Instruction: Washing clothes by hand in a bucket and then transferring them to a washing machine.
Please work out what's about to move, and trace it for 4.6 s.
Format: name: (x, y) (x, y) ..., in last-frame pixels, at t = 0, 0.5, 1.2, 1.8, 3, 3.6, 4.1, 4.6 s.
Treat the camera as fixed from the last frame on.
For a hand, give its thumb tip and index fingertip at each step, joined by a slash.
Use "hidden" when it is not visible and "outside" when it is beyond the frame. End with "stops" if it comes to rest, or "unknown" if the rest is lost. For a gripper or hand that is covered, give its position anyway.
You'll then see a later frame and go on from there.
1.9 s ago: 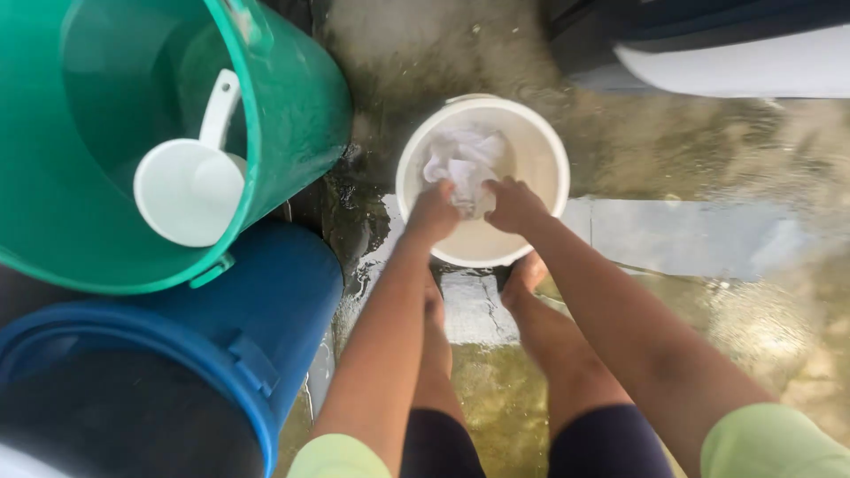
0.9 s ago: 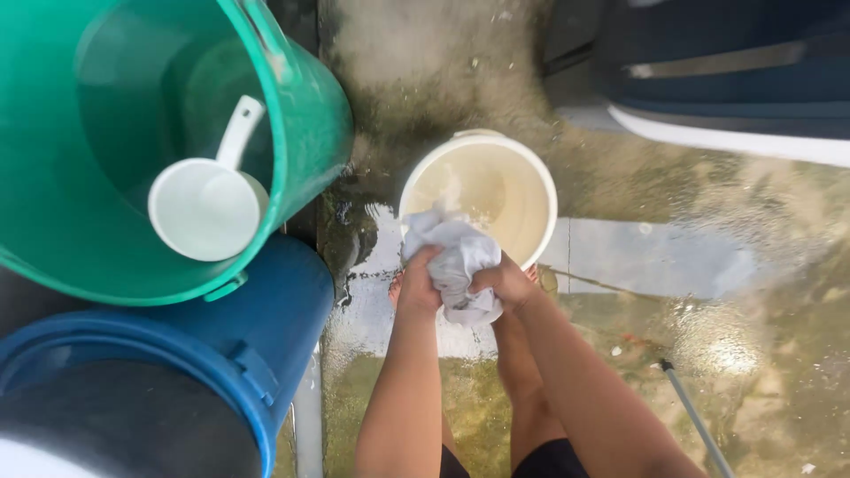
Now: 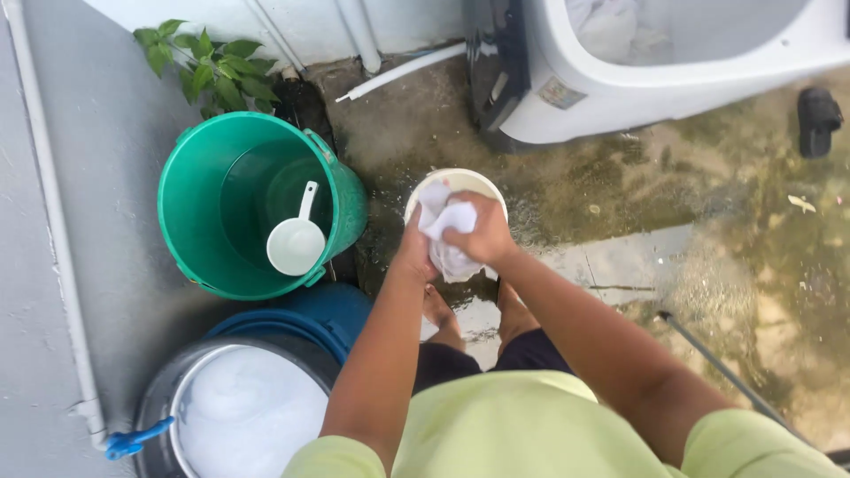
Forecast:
white garment: (449, 231) (497, 212) (492, 213) (495, 201) outside outside outside (602, 18)
left hand: (423, 199)/(455, 200) (500, 204)/(495, 179) (500, 189)/(529, 192) (519, 162)/(546, 167) outside outside outside outside
right hand: (448, 235)/(449, 206) (544, 190)/(500, 185) (522, 244)/(529, 215) (559, 215)/(565, 180) outside outside outside outside

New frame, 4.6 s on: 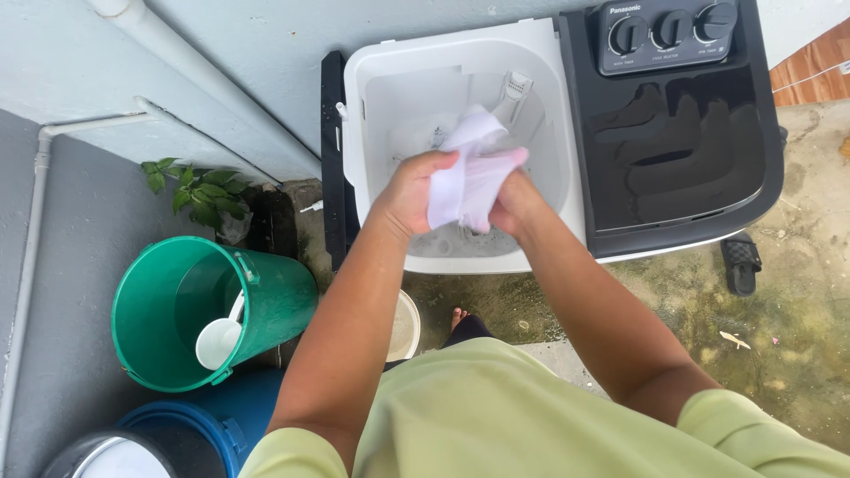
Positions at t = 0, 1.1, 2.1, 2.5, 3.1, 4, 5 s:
white garment: (471, 173) (470, 218) (486, 196) stops
small white bucket: (401, 325) (401, 325) (401, 325) (401, 325) (385, 317) (368, 308) (353, 305)
left hand: (451, 154)/(481, 155) (417, 202)/(427, 161) (333, 249)/(331, 224) (288, 319)/(288, 308) (337, 360)/(336, 348) (351, 354)/(351, 351) (357, 330)/(356, 323)
right hand: (472, 158)/(456, 158) (546, 208)/(539, 176) (444, 258)/(440, 243) (310, 342)/(305, 334) (404, 317)/(416, 301) (310, 340)/(302, 335) (327, 315)/(335, 297)

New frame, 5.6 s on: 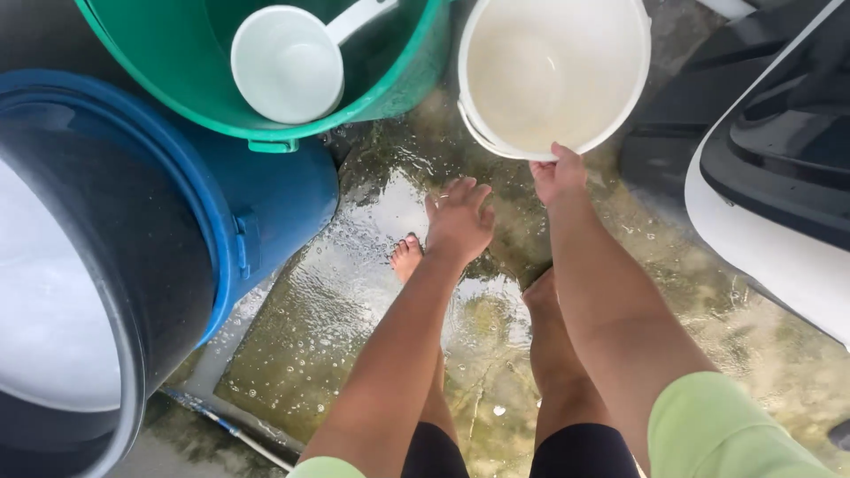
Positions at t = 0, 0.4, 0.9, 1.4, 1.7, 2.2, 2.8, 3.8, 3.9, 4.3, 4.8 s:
small white bucket: (554, 69) (521, 124) stops
black washing machine lid: (790, 146) (790, 146) (790, 146) (790, 146) (790, 146) (790, 146) outside outside outside outside outside
left hand: (488, 211)/(483, 186) (517, 248)/(513, 213) outside unknown
right hand: (557, 149)/(561, 140) (519, 232)/(495, 224) outside unknown

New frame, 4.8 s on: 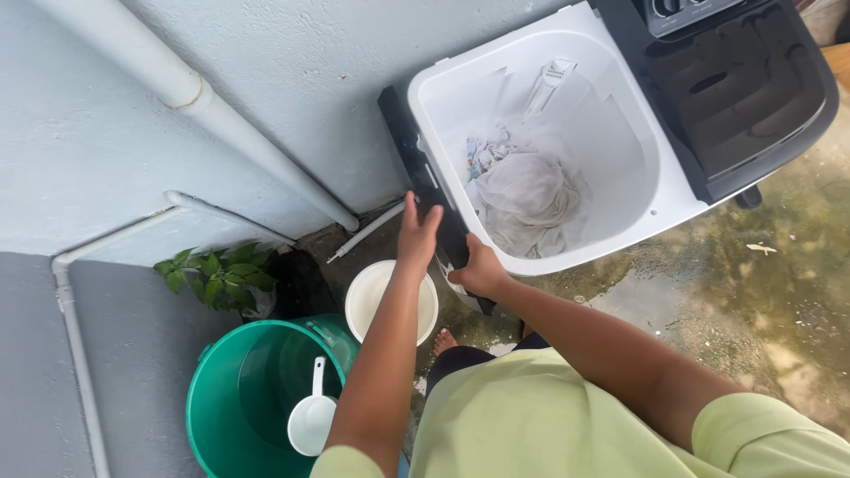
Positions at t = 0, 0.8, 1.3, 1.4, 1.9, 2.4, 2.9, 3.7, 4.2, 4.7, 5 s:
black washing machine lid: (433, 197) (437, 207) (444, 168) (445, 167) (440, 169) (450, 169) (501, 136) stops
left hand: (438, 208)/(410, 191) (471, 235)/(439, 197) (472, 199)/(429, 164) (472, 198)/(432, 164) (465, 197)/(426, 163) (474, 201)/(450, 156) (573, 185)/(563, 139) (661, 43)/(645, 15) outside outside outside
right hand: (451, 276)/(467, 255) (455, 282)/(471, 261) (457, 260)/(480, 229) (456, 258)/(480, 226) (457, 258)/(472, 241) (490, 241)/(495, 224) (604, 151)/(605, 131) outside outside outside outside

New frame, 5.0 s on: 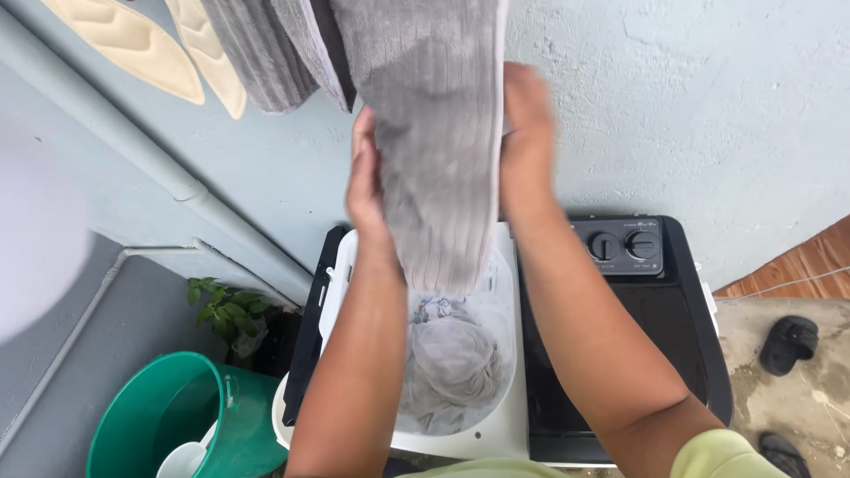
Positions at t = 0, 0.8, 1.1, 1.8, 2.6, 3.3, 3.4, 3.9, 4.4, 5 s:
grey ribbed towel: (432, 133) (414, 127) (435, 123) (425, 94) (438, 82) (464, 99) (439, 114) (420, 103) (455, 85) (448, 158)
left hand: (375, 151)/(391, 110) (433, 135)/(445, 95) (456, 141)/(460, 96) (480, 125)/(477, 56) (490, 128)/(461, 82) (444, 112)/(433, 103) (443, 121)/(430, 108) (439, 148)/(450, 123) (477, 135)/(465, 108) (471, 289)/(451, 256)
right hand: (502, 87)/(492, 70) (517, 95)/(460, 77) (500, 81)/(446, 79) (374, 286)/(380, 187) (488, 152)/(434, 117) (439, 134)/(418, 107) (447, 143)/(439, 74) (460, 155)/(453, 124) (478, 112)/(485, 78) (554, 226)/(557, 217)

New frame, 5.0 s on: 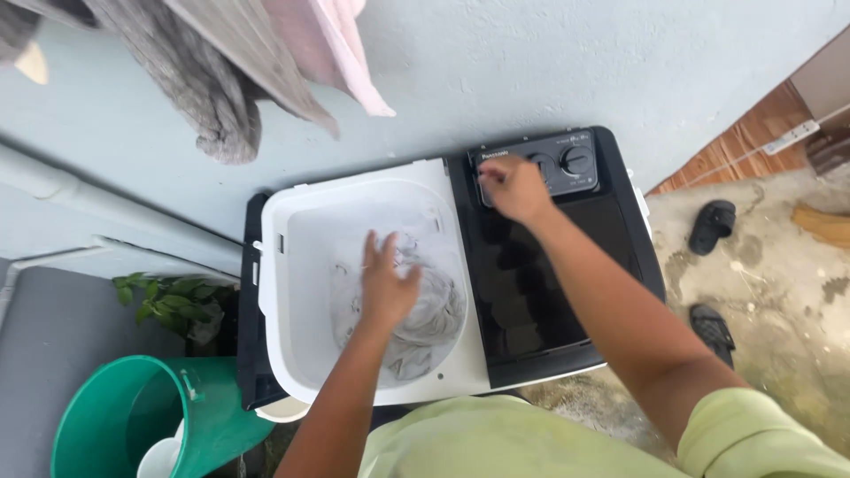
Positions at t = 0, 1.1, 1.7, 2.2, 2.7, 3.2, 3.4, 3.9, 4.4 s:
left hand: (409, 262)/(381, 231) (425, 279)/(419, 254) (382, 279)/(381, 254) (416, 276)/(420, 249) (414, 280)/(417, 252) (401, 289)/(403, 262) (398, 293)/(399, 267) (399, 347)/(381, 316) (348, 382)/(330, 356)
right hand: (483, 177)/(483, 167) (492, 192)/(498, 176) (501, 161)/(516, 176) (522, 153)/(531, 156) (501, 182)/(518, 167) (503, 182)/(524, 182) (477, 224)/(495, 215) (427, 356)/(421, 329) (412, 366)/(412, 336)

